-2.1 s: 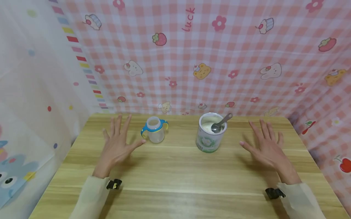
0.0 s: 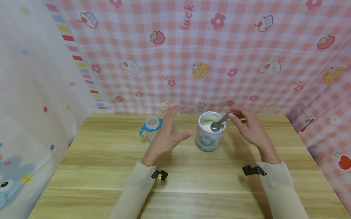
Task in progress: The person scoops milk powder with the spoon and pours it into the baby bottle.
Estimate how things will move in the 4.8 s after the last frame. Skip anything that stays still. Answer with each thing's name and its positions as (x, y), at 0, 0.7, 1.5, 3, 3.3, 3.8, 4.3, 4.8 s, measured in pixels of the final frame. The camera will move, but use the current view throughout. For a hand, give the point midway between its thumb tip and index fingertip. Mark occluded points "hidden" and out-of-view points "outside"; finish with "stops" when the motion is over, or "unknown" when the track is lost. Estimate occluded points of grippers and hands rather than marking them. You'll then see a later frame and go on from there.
metal measuring spoon: (220, 122) (220, 122) (218, 123) (215, 122) (214, 125) stops
left hand: (185, 118) (198, 124) (204, 126) stops
right hand: (226, 112) (225, 115) (225, 119) (217, 123) (216, 124) (215, 126) (216, 125) (220, 122)

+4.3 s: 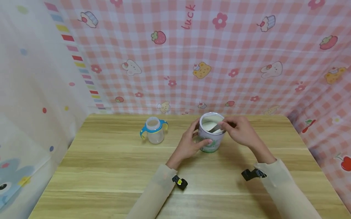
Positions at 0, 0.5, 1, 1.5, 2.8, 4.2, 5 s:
metal measuring spoon: (217, 128) (216, 127) (216, 124) (218, 122) (212, 116) (179, 115) (164, 117)
left hand: (205, 127) (205, 127) (205, 127) (205, 127) (190, 119) (154, 120) (152, 126)
right hand: (217, 125) (221, 123) (223, 121) (227, 121) (221, 117) (191, 116) (175, 117)

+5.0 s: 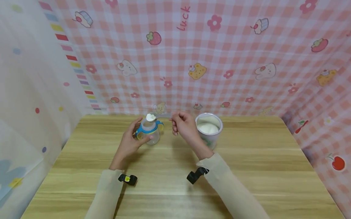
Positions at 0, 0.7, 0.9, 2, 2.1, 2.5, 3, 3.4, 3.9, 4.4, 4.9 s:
metal measuring spoon: (160, 118) (156, 120) (155, 121) (153, 123) (154, 122) (154, 125) (154, 125) (154, 124) (154, 123) (154, 120) (156, 119)
right hand: (171, 117) (165, 120) (164, 120) (159, 124) (159, 125) (156, 127) (157, 128) (159, 126) (160, 122) (162, 119) (166, 117)

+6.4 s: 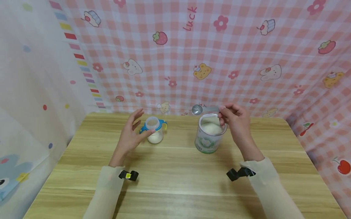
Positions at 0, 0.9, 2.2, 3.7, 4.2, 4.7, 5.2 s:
metal measuring spoon: (206, 109) (219, 118) (221, 121) (219, 130) (218, 130) (217, 129) (217, 126)
left hand: (149, 119) (173, 120) (202, 130) stops
right hand: (217, 108) (226, 114) (221, 120) (220, 126) (217, 127) (220, 123) (223, 121)

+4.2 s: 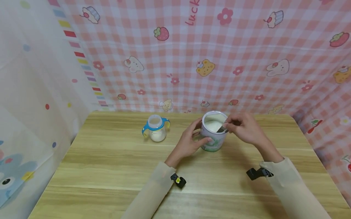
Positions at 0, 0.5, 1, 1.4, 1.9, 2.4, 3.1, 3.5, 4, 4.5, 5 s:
metal measuring spoon: (222, 128) (221, 127) (221, 125) (220, 123) (224, 120) (224, 119) (224, 121) (224, 120) (225, 118) (223, 116) (220, 112)
left hand: (205, 127) (206, 127) (205, 127) (206, 127) (206, 127) (206, 127) (206, 127) (206, 127) (206, 127) (205, 126) (199, 119)
right hand: (221, 125) (224, 122) (227, 119) (228, 119) (232, 116) (233, 115) (233, 115) (233, 115) (235, 115) (233, 114) (231, 111)

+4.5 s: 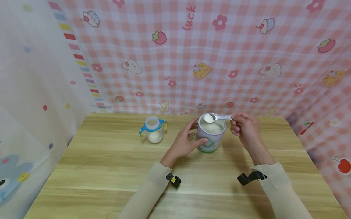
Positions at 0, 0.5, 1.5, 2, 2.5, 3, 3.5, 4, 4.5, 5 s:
metal measuring spoon: (219, 117) (215, 113) (192, 107) (177, 109) (166, 112) (161, 117) (159, 120) stops
left hand: (201, 127) (196, 120) (165, 110) (152, 114) (152, 122) (154, 125) stops
right hand: (228, 115) (226, 112) (203, 105) (188, 106) (176, 110) (171, 114) (169, 117) (166, 118) (164, 121) (164, 125)

